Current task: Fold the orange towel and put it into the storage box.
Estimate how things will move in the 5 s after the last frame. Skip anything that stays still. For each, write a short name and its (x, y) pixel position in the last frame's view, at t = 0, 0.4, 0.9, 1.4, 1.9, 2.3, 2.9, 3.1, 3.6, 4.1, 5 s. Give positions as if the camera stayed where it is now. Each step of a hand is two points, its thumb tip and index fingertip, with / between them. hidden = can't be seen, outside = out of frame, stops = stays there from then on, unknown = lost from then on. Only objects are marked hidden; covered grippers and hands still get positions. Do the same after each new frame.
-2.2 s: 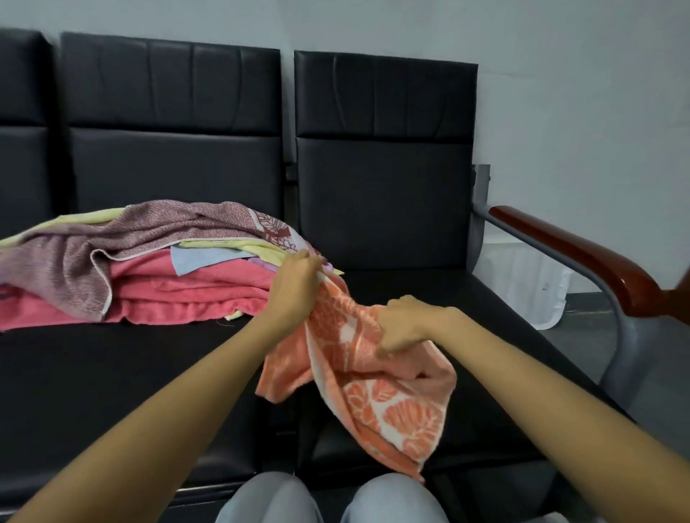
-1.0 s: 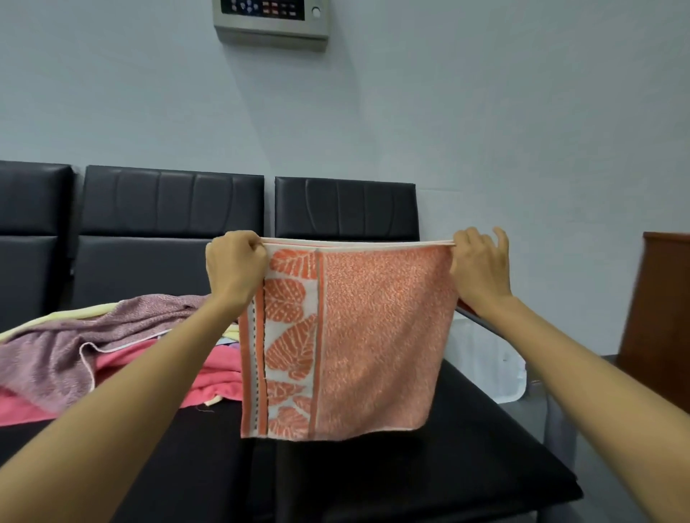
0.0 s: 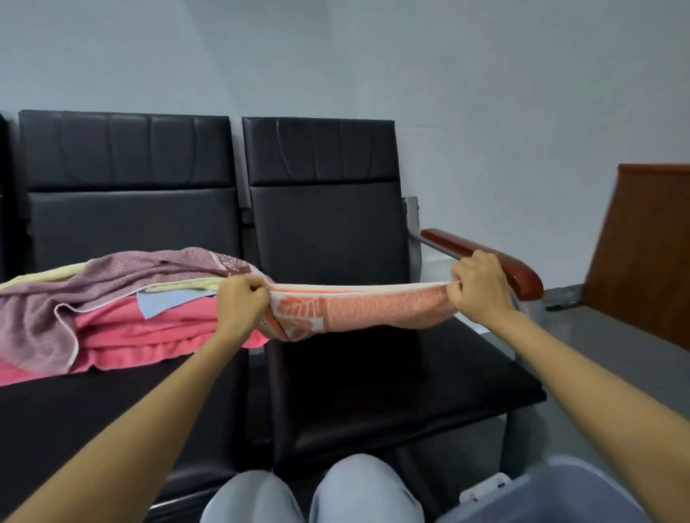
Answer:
orange leaf-patterned towel: (356, 308) (363, 390) (369, 365) (358, 363) (354, 359) (365, 363) (374, 366) (364, 366) (494, 428) outside outside
left hand: (260, 295)/(271, 301) (265, 353)/(278, 361) (297, 336)/(298, 331) (299, 344)/(280, 357) (306, 295)/(304, 304) (363, 324)/(368, 330) (367, 352)/(363, 337) (336, 357)/(317, 350) (456, 382)/(451, 367) outside outside
right hand: (460, 280)/(465, 291) (437, 347)/(451, 358) (423, 330)/(430, 334) (397, 333)/(396, 319) (310, 339)/(318, 331) (389, 327)/(385, 345) (391, 351)/(410, 354) (382, 359)/(388, 365) (520, 424)/(514, 414) outside outside

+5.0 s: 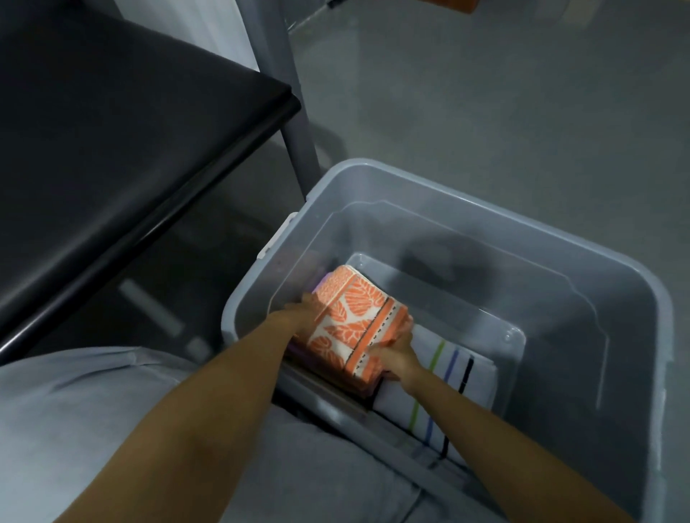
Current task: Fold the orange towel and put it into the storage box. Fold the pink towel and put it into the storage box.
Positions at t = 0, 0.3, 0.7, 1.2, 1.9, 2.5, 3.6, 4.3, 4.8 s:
orange leaf-patterned towel: (350, 321) (345, 329) (345, 329) (329, 339) hidden hidden hidden hidden hidden
left hand: (322, 324)/(309, 305) (308, 319)/(302, 293) (316, 337)/(319, 330) (248, 131)/(245, 134) outside outside outside outside outside
right hand: (367, 351)/(395, 330) (360, 357)/(397, 321) (351, 369)/(373, 320) (283, 185)/(286, 158) outside outside outside outside outside

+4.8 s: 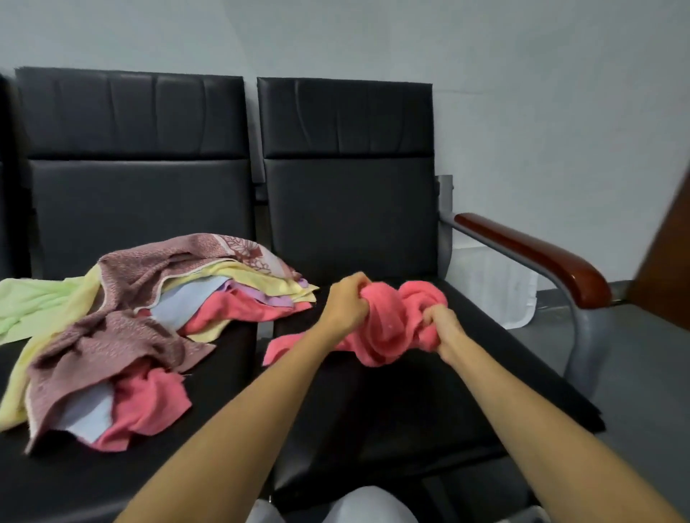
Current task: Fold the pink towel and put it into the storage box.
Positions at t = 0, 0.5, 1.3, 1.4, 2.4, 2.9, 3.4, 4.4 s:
pink towel: (383, 321) (415, 318) (392, 348) (392, 346) (393, 366) (374, 363) (371, 367) (383, 366)
left hand: (355, 298)/(371, 293) (386, 284)/(398, 290) (388, 384)/(379, 372) (367, 362)/(366, 357) (372, 401)/(368, 366) (320, 342)/(325, 329) (317, 362)/(325, 346) (326, 348)/(334, 345)
right hand: (417, 313)/(416, 315) (472, 276)/(477, 246) (414, 324)/(416, 326) (429, 311)/(423, 308) (393, 316)/(401, 338) (378, 352)/(387, 363) (385, 366)/(385, 372) (405, 353)/(388, 319)

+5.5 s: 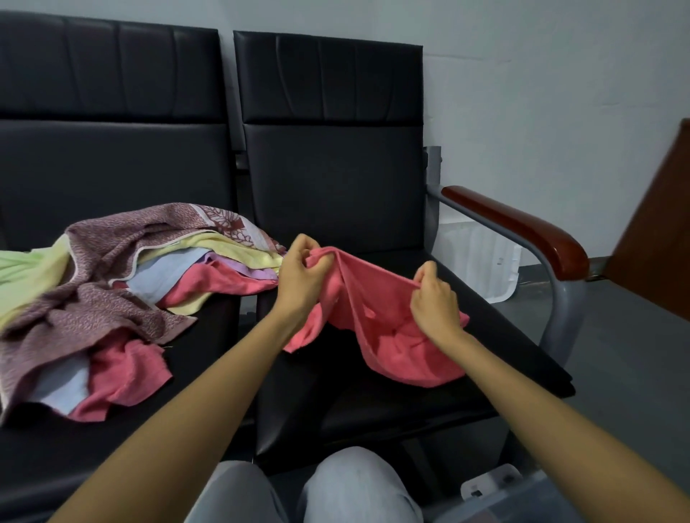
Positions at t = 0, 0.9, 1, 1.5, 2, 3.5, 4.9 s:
pink towel: (379, 318) (340, 290) (341, 273) (352, 239) (345, 233) (366, 332) (336, 340)
left hand: (328, 256)/(320, 259) (241, 188)/(226, 191) (224, 153)/(205, 152) (180, 56)/(164, 78) (233, 85)/(219, 95) (305, 304)/(290, 298) (334, 253)/(334, 258)
right hand: (426, 286)/(418, 280) (480, 223)/(492, 230) (496, 181)/(501, 198) (564, 65)/(550, 80) (510, 121)/(494, 133) (451, 296)/(447, 294) (374, 283)/(353, 293)

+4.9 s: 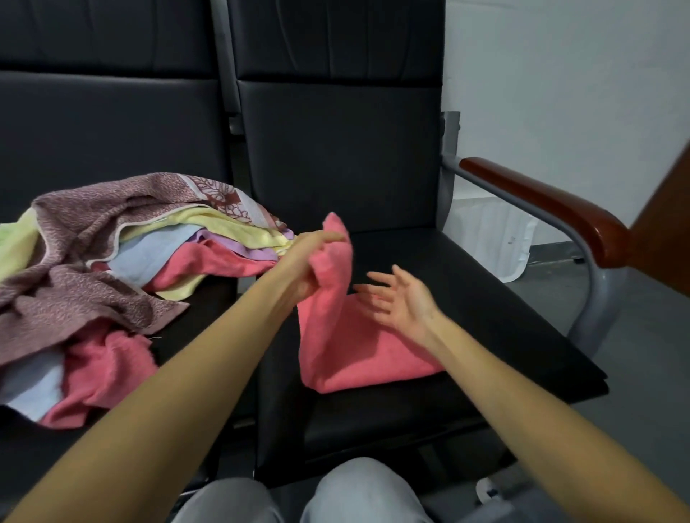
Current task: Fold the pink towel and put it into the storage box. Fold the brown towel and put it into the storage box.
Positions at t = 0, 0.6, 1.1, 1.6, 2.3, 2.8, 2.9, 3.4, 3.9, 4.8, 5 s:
pink towel: (350, 340) (380, 338) (380, 342) outside outside outside outside outside hidden hidden hidden
brown speckled towel: (81, 226) (81, 226) (81, 226) (81, 226) (81, 226) (81, 226) (81, 226) (81, 226) (81, 226) (106, 236) (154, 237)
left hand: (345, 234)/(346, 240) (354, 311)/(345, 296) (341, 338)/(330, 321) (571, 398)/(590, 404) outside outside outside outside (352, 335)/(377, 341) (129, 271)/(125, 288) (199, 282)/(183, 291)
right hand: (389, 267)/(364, 278) (404, 295)/(406, 299) (411, 332)/(419, 307) outside outside outside outside outside (408, 342)/(393, 341) (169, 331)/(176, 274) (218, 286)/(211, 278)

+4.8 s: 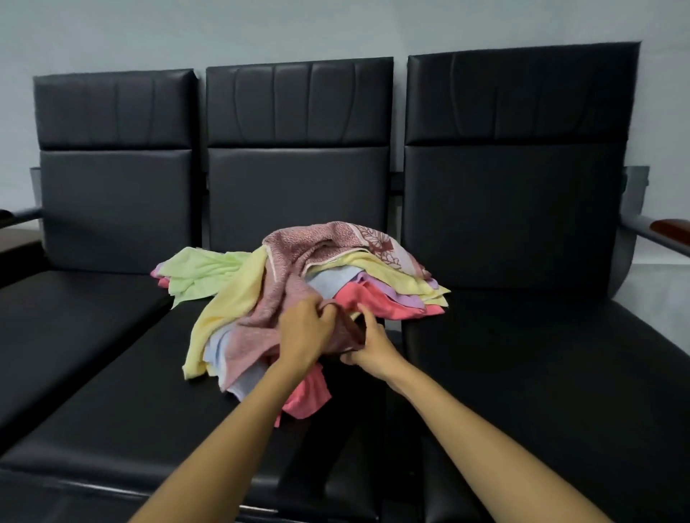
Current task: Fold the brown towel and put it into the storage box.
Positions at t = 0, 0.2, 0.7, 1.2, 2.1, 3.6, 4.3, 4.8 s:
brown speckled towel: (291, 270) (326, 277) (470, 362) (511, 413) (594, 458) (644, 478) (539, 427) (542, 440)
left hand: (327, 305)/(325, 320) (384, 325)/(376, 332) (456, 363)/(455, 369) (445, 332)/(455, 341) (516, 472)/(510, 486) (544, 341)/(561, 345) (421, 336)/(408, 323) (422, 370)/(415, 364)
right hand: (341, 361)/(347, 311) (385, 329)/(378, 320) (586, 340)/(585, 329) (629, 350)/(603, 355) outside outside (590, 355)/(610, 330) (477, 349)/(465, 346)

